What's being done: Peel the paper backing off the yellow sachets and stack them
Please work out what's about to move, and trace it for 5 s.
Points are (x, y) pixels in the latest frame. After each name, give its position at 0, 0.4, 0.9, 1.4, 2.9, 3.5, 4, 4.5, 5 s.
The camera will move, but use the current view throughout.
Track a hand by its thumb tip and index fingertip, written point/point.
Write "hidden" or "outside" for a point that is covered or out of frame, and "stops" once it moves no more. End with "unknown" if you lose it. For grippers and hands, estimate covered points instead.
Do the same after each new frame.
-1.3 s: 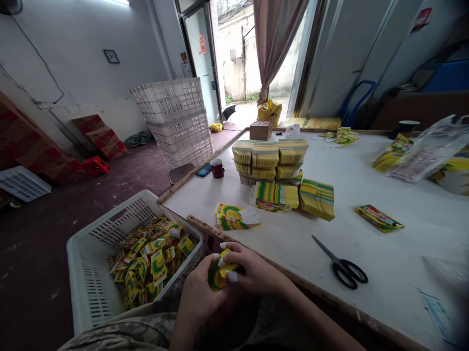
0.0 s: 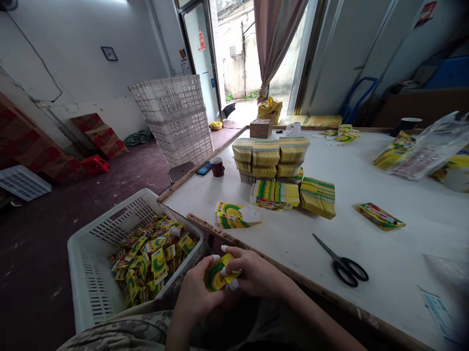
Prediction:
yellow-green paper packet: (233, 214) (233, 214) (233, 214) (233, 214) (189, 269) (208, 258) (205, 258) (220, 265) (226, 267)
left hand: (226, 287)/(220, 260) (226, 285)/(222, 260) (225, 293)/(223, 267) (227, 288)/(225, 266) (164, 274)/(203, 241) (201, 255)/(202, 251) (185, 255)/(185, 254) (226, 278)/(217, 251) (234, 274)/(216, 248)
right hand: (234, 286)/(222, 280) (227, 269)/(218, 264) (236, 291)/(220, 284) (227, 290)/(222, 273) (201, 301)/(203, 268) (212, 271)/(212, 253) (222, 265)/(217, 264) (229, 267)/(227, 244) (237, 251)/(226, 243)

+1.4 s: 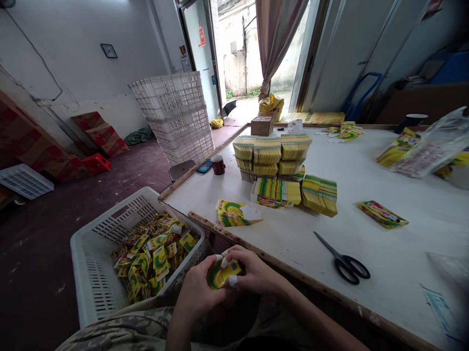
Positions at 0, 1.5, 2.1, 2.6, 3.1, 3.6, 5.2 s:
yellow-green paper packet: (234, 211) (190, 267) (209, 255) (206, 256) (221, 262) (226, 265) (229, 257)
left hand: (228, 286)/(226, 263) (165, 271)/(204, 238) (202, 253)/(203, 248) (186, 253)/(186, 251) (227, 275)/(218, 249) (234, 272)/(217, 245) (230, 271)/(220, 247)
right hand: (228, 287)/(223, 271) (202, 297)/(204, 265) (213, 268)/(213, 250) (223, 263)/(217, 261) (230, 264)/(228, 242) (238, 248)/(227, 241) (238, 258)/(225, 237)

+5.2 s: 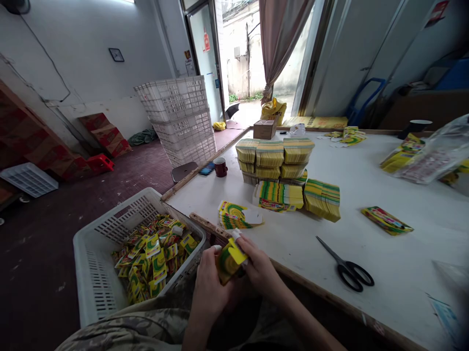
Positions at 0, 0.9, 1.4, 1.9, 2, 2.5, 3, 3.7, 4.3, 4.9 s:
yellow-green paper packet: (230, 260) (167, 249) (167, 252) (167, 252) (167, 252) (167, 252) hidden hidden hidden hidden
yellow-green paper packet: (237, 214) (232, 212) (220, 221) (200, 259) (211, 255) (210, 255) (216, 260) (235, 266) (231, 254) (202, 237)
left hand: (231, 274)/(221, 249) (187, 252)/(155, 246) (201, 255)/(190, 243) (177, 265)/(200, 248) (193, 257)/(204, 245) (203, 256)/(207, 254) (198, 264)/(186, 243) (239, 274)/(233, 252) (233, 266)/(231, 242) (201, 249)/(196, 226)
right hand: (239, 262)/(227, 240) (239, 223)/(237, 211) (230, 237)/(229, 220) (209, 288)/(212, 260) (215, 275)/(216, 255) (217, 270)/(220, 262) (238, 257)/(225, 258) (232, 253)/(224, 240) (235, 264)/(225, 243) (233, 237)/(233, 216)

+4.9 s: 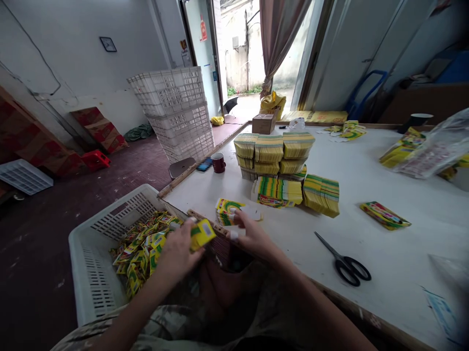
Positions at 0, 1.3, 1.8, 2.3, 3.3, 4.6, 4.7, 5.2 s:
yellow-green paper packet: (199, 235) (176, 231) (176, 231) (176, 231) (176, 231) hidden hidden hidden
yellow-green paper packet: (229, 209) (222, 260) (226, 258) (225, 261) (225, 262) (181, 223) (169, 225) hidden
yellow-green paper packet: hidden (236, 210) (236, 210) (236, 210) (236, 210) (236, 210) (233, 212) (221, 217)
left hand: (199, 247)/(193, 223) (214, 281)/(224, 256) (221, 269)/(217, 253) (228, 271)/(221, 252) (226, 278)/(225, 248) (185, 238)/(174, 219) (179, 234)/(165, 215) (212, 236)/(209, 222)
right hand: (231, 234)/(232, 213) (232, 265)/(224, 268) (234, 254)/(234, 230) (232, 255)/(214, 254) (229, 267)/(216, 240) (234, 232)/(235, 211) (241, 222)/(239, 207) (230, 237)/(233, 213)

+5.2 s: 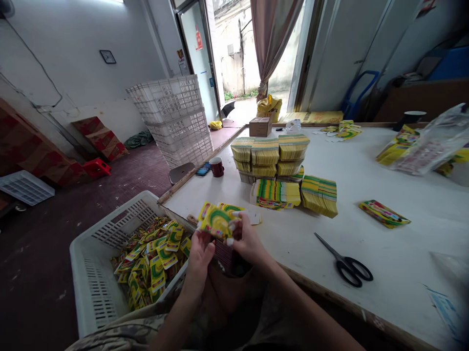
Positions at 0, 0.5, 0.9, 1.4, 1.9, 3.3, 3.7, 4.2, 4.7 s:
yellow-green paper packet: (218, 221) (208, 248) (226, 239) (237, 255) (237, 268) (195, 241) hidden hidden hidden
yellow-green paper packet: hidden (234, 214) (234, 214) (234, 214) (234, 214) (234, 214) (228, 214) (227, 212) (222, 211)
left hand: (210, 241)/(208, 227) (184, 242)/(205, 232) (198, 234)/(200, 227) (242, 270)/(230, 238) (239, 280)/(235, 252) (196, 257)/(188, 236) (180, 269)/(186, 250) (171, 266)/(188, 253) (155, 244)/(156, 236)
right hand: (229, 241)/(232, 217) (217, 272)/(219, 247) (241, 246)/(235, 244) (245, 250)/(247, 223) (236, 261)/(225, 239) (236, 248)/(234, 223) (244, 221)/(238, 212) (248, 221)/(238, 211) (247, 223)/(238, 210)

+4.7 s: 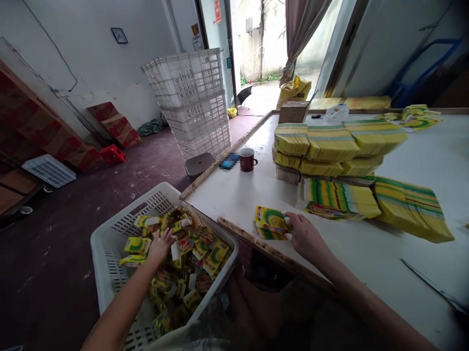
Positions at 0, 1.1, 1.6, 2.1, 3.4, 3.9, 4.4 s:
yellow-green paper packet: (272, 219) (419, 313) (402, 331) outside outside outside outside
left hand: (179, 245)/(179, 235) (290, 264)/(324, 252) unknown
right hand: (298, 234)/(284, 215) (340, 299)/(343, 270) (339, 325)/(323, 289) (371, 327)/(349, 309) (359, 329)/(349, 339) (365, 320)/(315, 286) (353, 324)/(315, 289)

